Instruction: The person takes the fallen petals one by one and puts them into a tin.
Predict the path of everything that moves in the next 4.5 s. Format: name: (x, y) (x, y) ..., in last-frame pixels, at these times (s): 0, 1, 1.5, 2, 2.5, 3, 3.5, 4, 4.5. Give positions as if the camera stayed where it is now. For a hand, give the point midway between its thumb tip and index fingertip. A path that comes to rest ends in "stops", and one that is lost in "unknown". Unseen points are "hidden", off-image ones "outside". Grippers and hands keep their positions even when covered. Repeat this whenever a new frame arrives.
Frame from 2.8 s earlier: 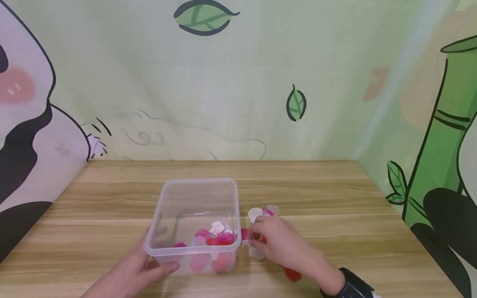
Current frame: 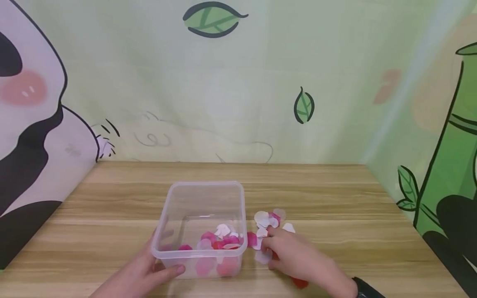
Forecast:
translucent white petal: (262, 257) (263, 248) (253, 222) (238, 227) (235, 230) (216, 224) stops
right hand: (262, 252) (258, 244) (252, 222) (241, 225) (237, 227) (253, 221) (280, 228) (292, 231) (290, 234)

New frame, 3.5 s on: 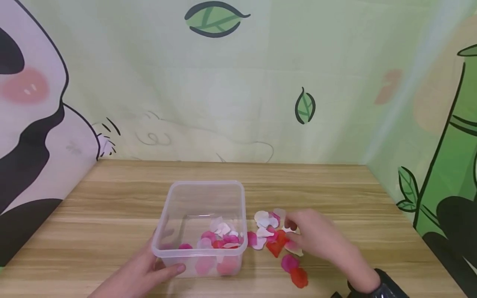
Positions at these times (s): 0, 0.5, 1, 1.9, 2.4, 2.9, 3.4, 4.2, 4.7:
pink and cream petal: (294, 248) (294, 248) (294, 247) (290, 232) (282, 216) (265, 213) (252, 214) (226, 233) (226, 233)
right hand: (280, 227) (292, 231) (290, 234) (287, 221) (281, 210) (267, 208) (255, 209) (247, 211) (257, 213)

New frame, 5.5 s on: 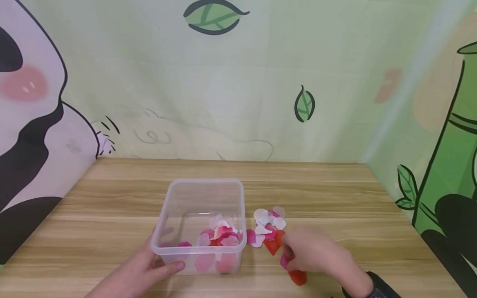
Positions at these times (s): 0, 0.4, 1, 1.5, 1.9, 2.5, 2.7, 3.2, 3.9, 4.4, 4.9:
round red petal: (299, 276) (299, 276) (295, 259) (284, 241) (269, 220) (246, 224) (240, 231) hidden hidden hidden hidden
magenta petal: (285, 262) (286, 262) (284, 252) (284, 255) (284, 256) (284, 256) (284, 256) (284, 256) (284, 256) (282, 255) (280, 250)
right hand: (281, 255) (286, 260) (283, 245) (276, 229) (265, 215) (247, 219) (240, 225) (247, 221) (280, 243) (280, 249) (276, 241)

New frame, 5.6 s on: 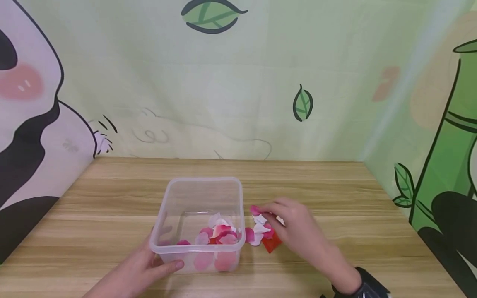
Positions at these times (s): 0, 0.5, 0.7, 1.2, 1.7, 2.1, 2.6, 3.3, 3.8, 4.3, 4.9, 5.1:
magenta petal: (256, 210) (237, 221) (233, 224) hidden hidden hidden hidden hidden hidden hidden hidden hidden
white petal: (260, 228) (260, 228) (260, 228) (260, 228) (260, 228) (259, 230) (262, 223) (252, 209) (237, 225) (234, 238) stops
right hand: (255, 210) (238, 217) (236, 219) (255, 205) (260, 220) (257, 229) (262, 227) (250, 212) (239, 220) (249, 212) (267, 226) (270, 232)

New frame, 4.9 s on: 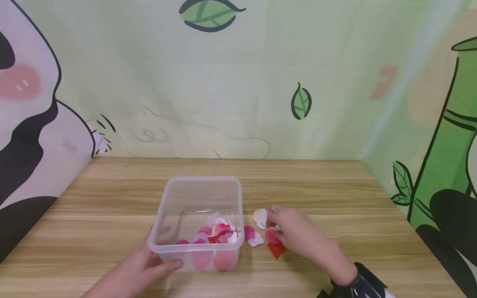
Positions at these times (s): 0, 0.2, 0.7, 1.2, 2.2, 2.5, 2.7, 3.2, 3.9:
deep pink petal: (271, 237) (271, 237) (271, 238) (268, 219) (235, 235) hidden hidden hidden hidden
right hand: (266, 225) (269, 231) (269, 232) (263, 216) (237, 223) (242, 218) (253, 215) (272, 226) (282, 241)

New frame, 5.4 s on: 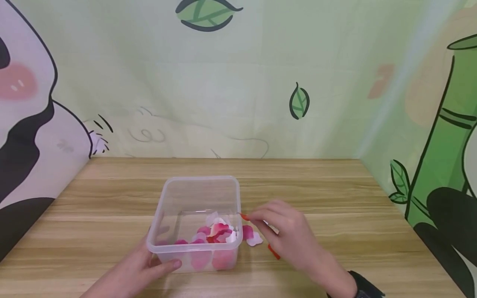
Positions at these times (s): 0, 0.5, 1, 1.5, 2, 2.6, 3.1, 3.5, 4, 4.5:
sheer whitish petal: hidden hidden (290, 244) (291, 244) (290, 242) (275, 210) (251, 211) (234, 220) (227, 233) hidden
right hand: (246, 216) (238, 217) (267, 212) (285, 233) (287, 234) (269, 211) (250, 211) (236, 216) (238, 216) (258, 221)

